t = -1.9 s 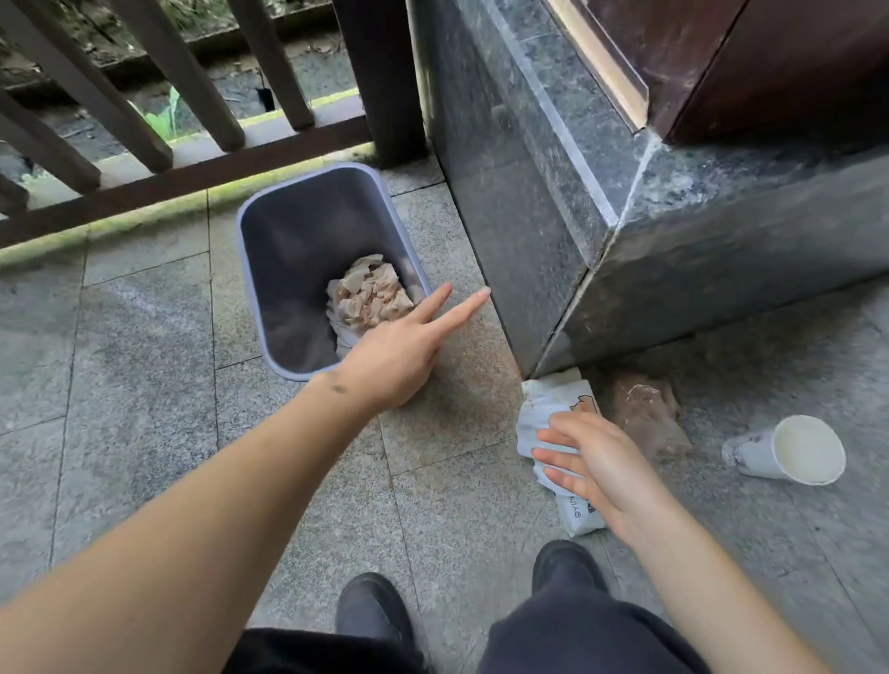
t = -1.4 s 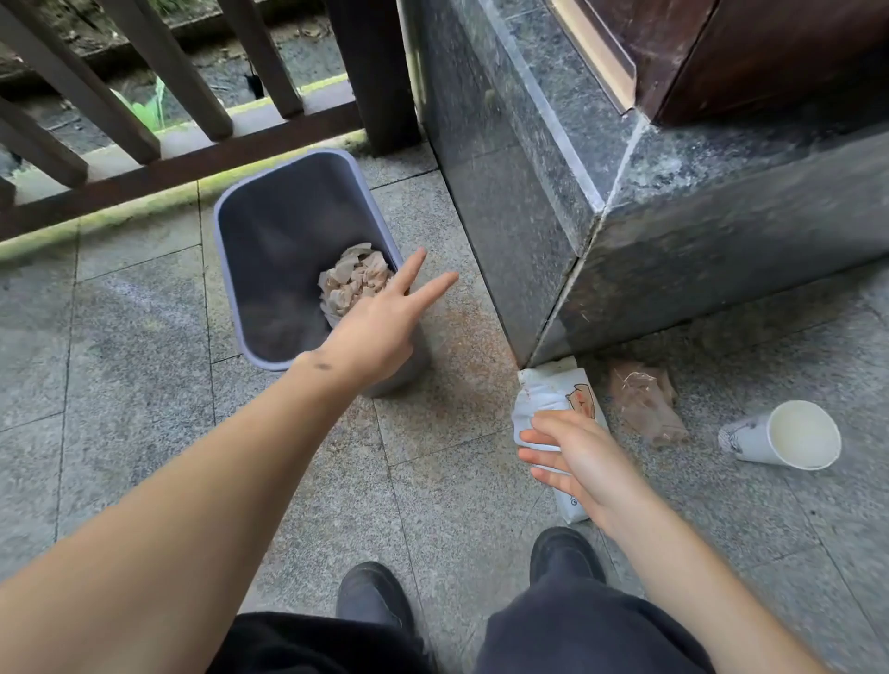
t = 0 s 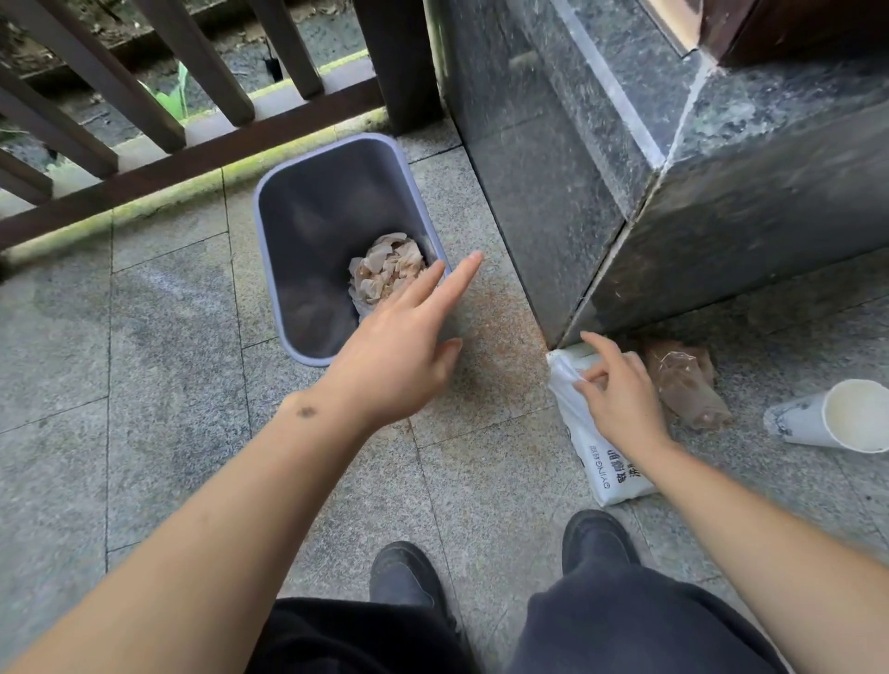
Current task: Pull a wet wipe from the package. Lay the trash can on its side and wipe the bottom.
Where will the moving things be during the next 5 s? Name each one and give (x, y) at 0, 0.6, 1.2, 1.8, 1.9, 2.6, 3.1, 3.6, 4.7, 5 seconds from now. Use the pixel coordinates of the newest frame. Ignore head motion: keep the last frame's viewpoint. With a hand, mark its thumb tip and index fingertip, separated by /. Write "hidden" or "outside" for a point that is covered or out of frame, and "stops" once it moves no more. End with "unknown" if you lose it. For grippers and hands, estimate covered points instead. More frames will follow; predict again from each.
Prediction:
gray plastic trash can: (350, 250) (350, 250) (352, 251) (357, 329) (366, 359) (377, 395) (363, 356) (388, 341) (377, 347) (377, 348)
white wet wipe: (572, 372) (588, 380) (547, 405) (544, 387) (543, 383) (480, 371) (490, 376) (524, 375) (421, 291) (421, 312)
left hand: (454, 337)/(475, 246) (459, 341)/(478, 254) (445, 342)/(467, 277) (379, 287)/(396, 225) (351, 284)/(356, 221) (303, 289)/(273, 239) (407, 266)/(382, 198) (436, 249)/(409, 188) (397, 259)/(371, 201) (372, 236)/(361, 195)
right hand: (579, 381)/(581, 334) (610, 354)/(634, 301) (583, 393)/(561, 382) (588, 321)/(532, 333) (559, 323)/(524, 319) (487, 317)/(491, 311) (479, 342)/(484, 350) (511, 330)/(521, 343) (447, 331)/(419, 281) (441, 349)/(407, 312)

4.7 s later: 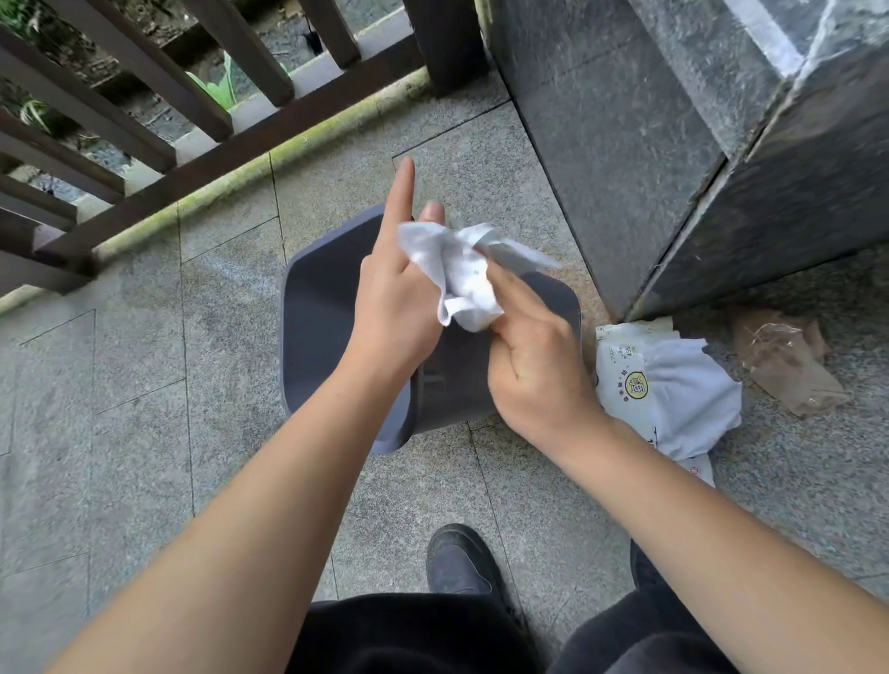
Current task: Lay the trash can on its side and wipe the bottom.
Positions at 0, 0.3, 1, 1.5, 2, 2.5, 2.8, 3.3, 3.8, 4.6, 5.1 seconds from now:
gray plastic trash can: (421, 331) (421, 331) (415, 338) (404, 343) (414, 343) (410, 345) (412, 339) (408, 337) (403, 336) (412, 331) (408, 328)
white wet wipe: (461, 270) (463, 293) (445, 266) (408, 259) (564, 278) (575, 334) (558, 314) (520, 304) (551, 306) (546, 313) (451, 304)
left hand: (436, 233)/(406, 169) (408, 209)/(394, 164) (385, 213)/(380, 172) (356, 232)/(345, 189) (369, 234)/(378, 192) (301, 230)/(300, 194) (339, 249)/(301, 185) (332, 246)/(290, 177) (333, 258)/(293, 168) (358, 254)/(315, 170) (357, 227)/(286, 181)
right hand: (495, 313)/(462, 257) (488, 332)/(450, 293) (443, 319)/(423, 286) (430, 300)/(403, 293) (596, 274)/(570, 278) (581, 316)/(580, 299) (584, 316)/(567, 284) (502, 344)/(511, 290) (517, 335)/(531, 299) (530, 351)/(530, 308) (443, 355)/(448, 288)

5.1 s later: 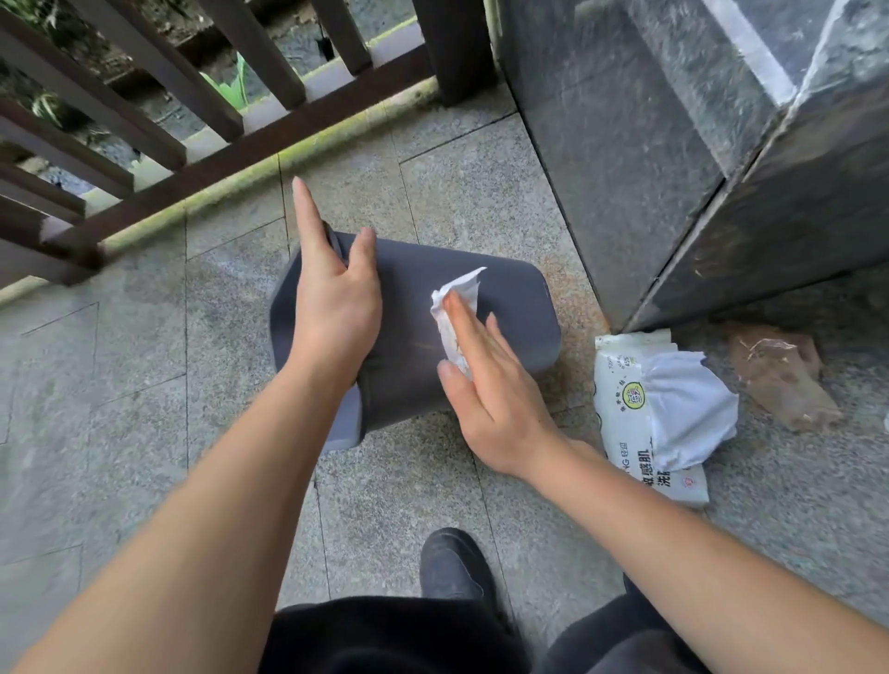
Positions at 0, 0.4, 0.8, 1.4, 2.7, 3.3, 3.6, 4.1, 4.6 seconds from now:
gray plastic trash can: (411, 331) (405, 330) (399, 329) (391, 338) (411, 318) (384, 350) (372, 355) (382, 392) (397, 379)
white wet wipe: (454, 308) (479, 288) (436, 292) (448, 291) (409, 315) (532, 311) (508, 289) (416, 329) (490, 328)
left hand: (365, 231)/(298, 184) (342, 224)/(287, 189) (330, 228)/(296, 195) (305, 264)/(277, 213) (364, 221)/(329, 185) (318, 306)/(295, 255) (302, 320)/(277, 263) (331, 342)/(337, 289) (356, 312)/(373, 256)
right hand: (445, 359)/(452, 293) (471, 344)/(464, 299) (422, 349)/(422, 304) (468, 317)/(449, 281) (390, 395)/(390, 325) (528, 337)/(524, 297) (505, 322)/(495, 284) (439, 368)/(405, 331) (502, 355)/(487, 314)

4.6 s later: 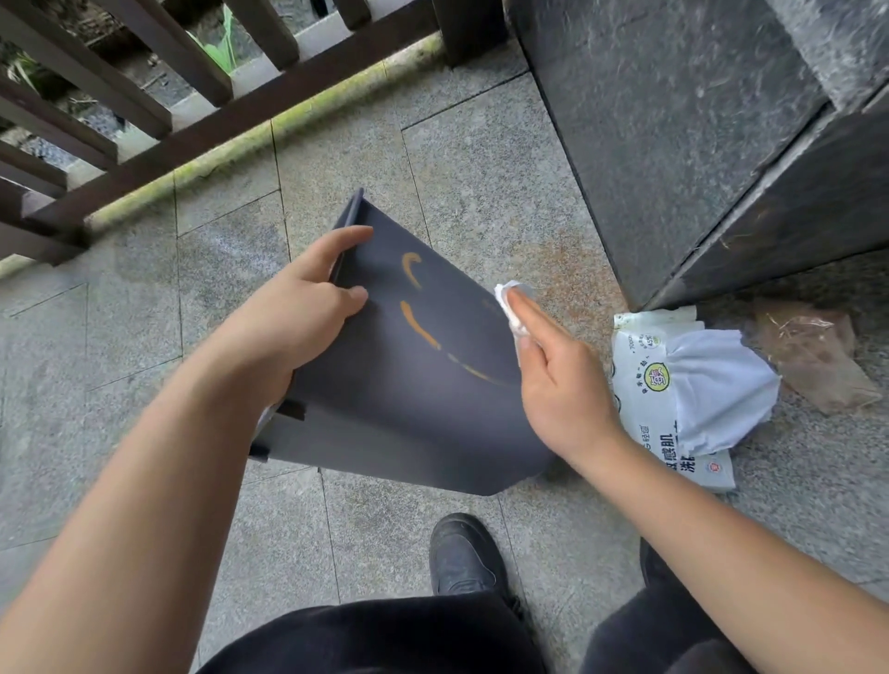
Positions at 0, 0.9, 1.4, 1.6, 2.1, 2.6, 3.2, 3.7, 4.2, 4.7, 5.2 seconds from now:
gray plastic trash can: (410, 361) (444, 301) (450, 301) (449, 304) (459, 310) (449, 316) (446, 301) (441, 308) (430, 310) (455, 293) (426, 309)
white wet wipe: (510, 304) (588, 322) (562, 342) (553, 346) (518, 340) (475, 302) (439, 264) (442, 313) (478, 303) (433, 307) (498, 322)
left hand: (363, 287)/(382, 223) (376, 309)/(378, 216) (376, 286)/(387, 216) (378, 276)/(387, 208) (393, 283)/(415, 221) (378, 285)/(400, 221) (395, 278)/(417, 205) (374, 291)/(398, 232) (372, 272)/(383, 213) (402, 288)/(402, 247) (377, 308)/(363, 251)
right hand: (523, 335)/(506, 289) (594, 347)/(585, 304) (566, 372)/(556, 324) (560, 378)/(544, 327) (532, 383)/(510, 329) (490, 333)/(475, 281) (473, 288)/(435, 250) (484, 368)/(433, 315) (470, 356)/(466, 294) (435, 375)/(428, 317) (496, 379)/(493, 325)

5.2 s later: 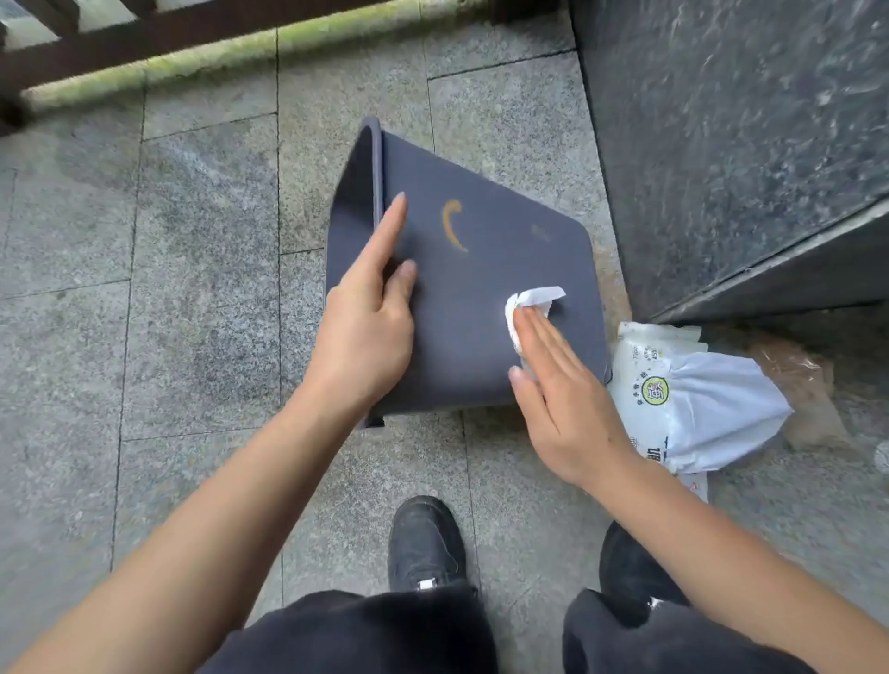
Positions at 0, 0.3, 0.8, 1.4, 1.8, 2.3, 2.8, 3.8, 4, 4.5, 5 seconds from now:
gray plastic trash can: (461, 278) (426, 306) (426, 304) (426, 300) (427, 298) (434, 299) (444, 301) (450, 303) (448, 302) (443, 298) hidden
white wet wipe: (528, 307) (538, 323) (534, 334) (460, 289) (496, 316) (536, 246) (520, 221) (537, 248) (571, 272) (474, 313) (455, 252)
left hand: (405, 266)/(403, 197) (388, 277)/(369, 194) unknown
right hand: (516, 368)/(519, 310) (519, 368)/(531, 316) (512, 378)/(526, 326) (418, 410)/(430, 313) (485, 385)/(489, 318) (528, 284)/(528, 244) (519, 260)/(515, 215) (522, 284)/(529, 241) (554, 293)/(569, 262) (462, 396)/(458, 329) (441, 328)/(438, 271)

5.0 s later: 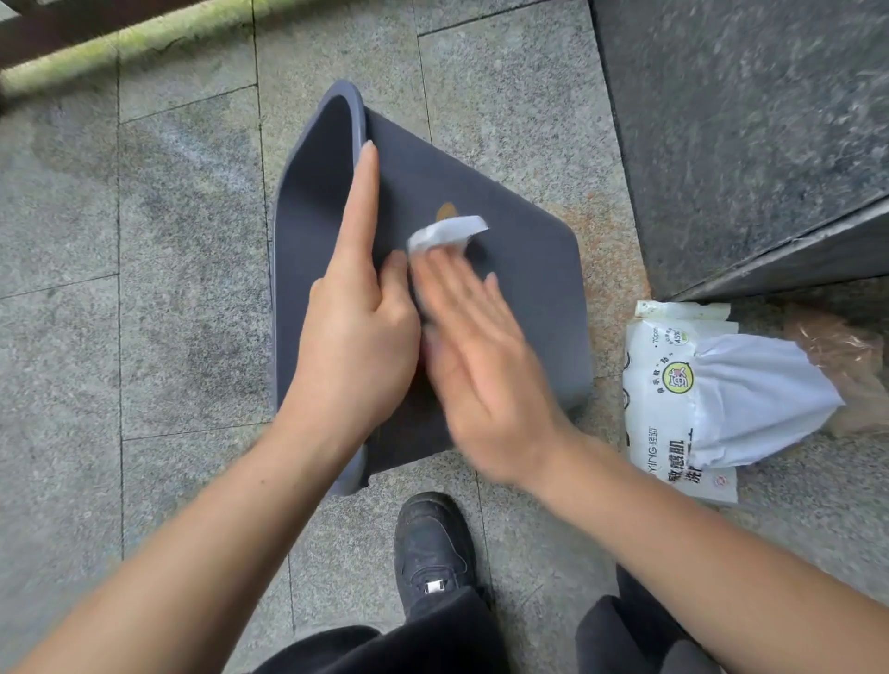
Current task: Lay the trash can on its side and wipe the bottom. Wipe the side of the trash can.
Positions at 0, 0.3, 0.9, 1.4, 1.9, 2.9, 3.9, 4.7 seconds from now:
gray plastic trash can: hidden hidden hidden hidden hidden hidden (413, 298) (526, 225)
white wet wipe: (443, 235) (518, 243) (465, 219) (434, 213) (418, 220) (594, 254) (632, 423) (675, 437)
right hand: (430, 325)/(425, 257) (515, 284)/(508, 238) (474, 283)/(461, 227) (454, 306)/(427, 235) (409, 370)/(399, 259) (580, 276)/(592, 240) (656, 398)/(616, 360) (697, 409)/(655, 373)

